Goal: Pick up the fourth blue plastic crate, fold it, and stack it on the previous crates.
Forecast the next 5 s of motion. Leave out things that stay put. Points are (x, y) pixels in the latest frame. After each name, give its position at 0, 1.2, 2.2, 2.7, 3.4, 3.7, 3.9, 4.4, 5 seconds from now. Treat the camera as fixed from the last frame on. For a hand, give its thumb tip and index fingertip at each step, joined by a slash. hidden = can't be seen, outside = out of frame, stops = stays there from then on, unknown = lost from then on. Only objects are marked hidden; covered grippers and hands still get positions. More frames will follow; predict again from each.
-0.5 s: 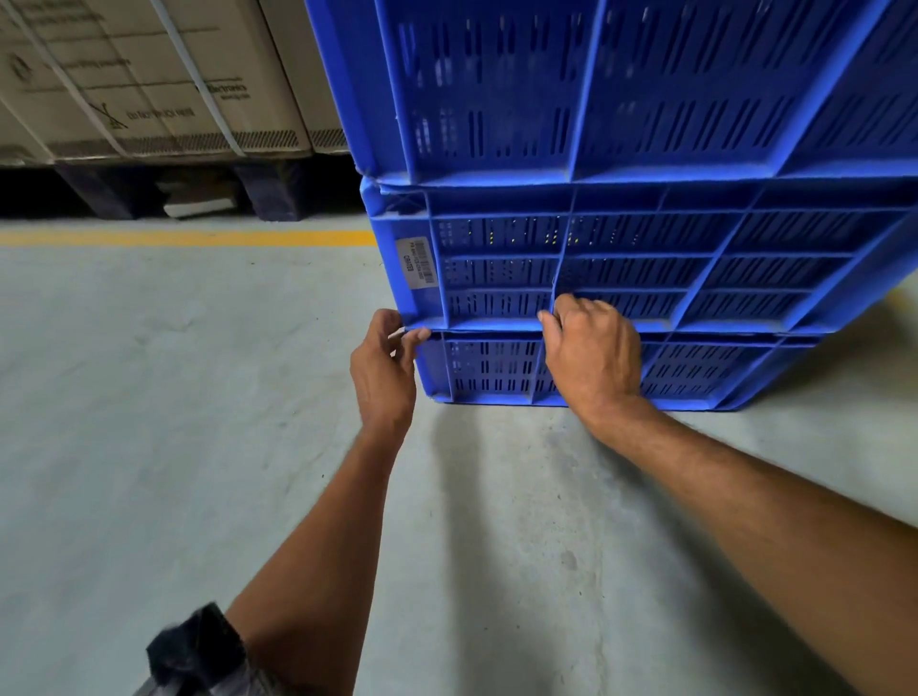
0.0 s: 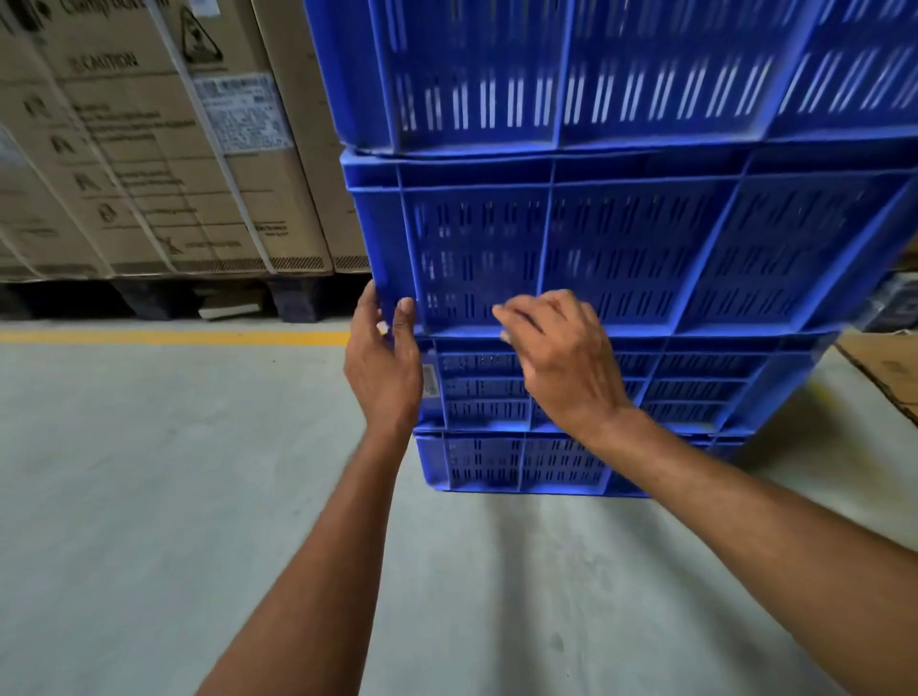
blue plastic crate: (617, 50) outside outside outside outside outside outside outside outside
left hand: (394, 304)/(385, 292) (398, 205)/(423, 161) outside outside outside outside outside outside outside
right hand: (521, 334)/(511, 312) (671, 159)/(640, 176) outside outside outside (547, 22)/(563, 89) (529, 54)/(532, 85) (471, 114)/(490, 72) (468, 111)/(493, 72)

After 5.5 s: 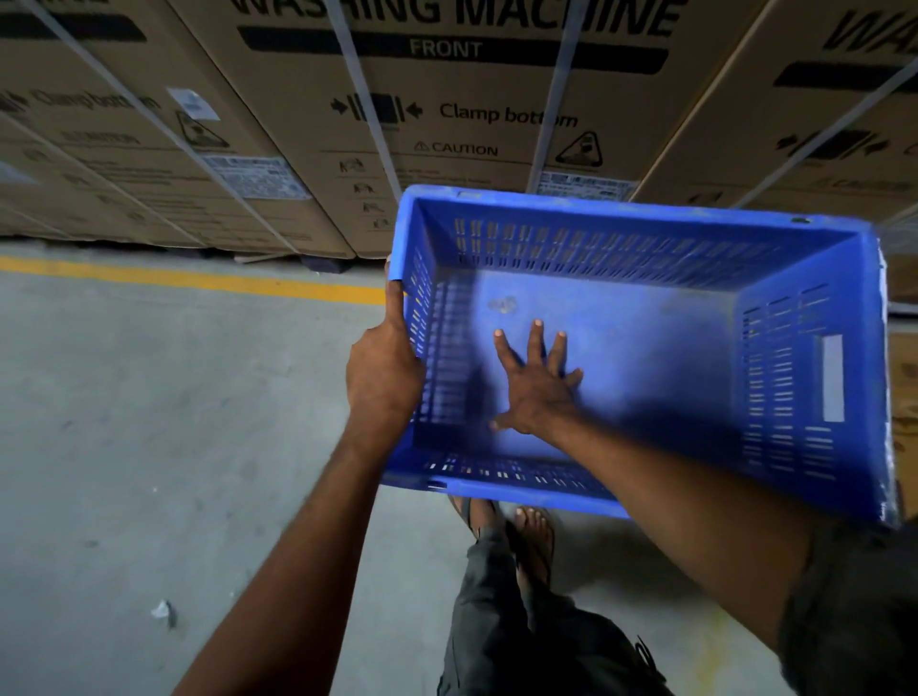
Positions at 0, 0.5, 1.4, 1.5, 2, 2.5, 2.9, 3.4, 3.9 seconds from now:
blue plastic crate: (617, 352) (615, 354) (632, 405) (619, 404) (607, 457) (619, 426) (611, 402) (615, 389) (618, 419)
left hand: (407, 352)/(389, 273) (408, 364)/(389, 287) (579, 524)/(531, 487) (563, 511)/(526, 475) (543, 497)/(513, 459) (552, 497)/(518, 458) (465, 427)/(424, 372) (461, 426)/(433, 392) (534, 499)/(510, 461)
right hand: (497, 429)/(504, 334) (539, 415)/(547, 358) (673, 541)/(691, 502) (665, 534)/(689, 495) (649, 540)/(703, 504) (652, 538)/(694, 481) (780, 466)/(780, 451) (789, 465)/(786, 457) (659, 510)/(675, 481)

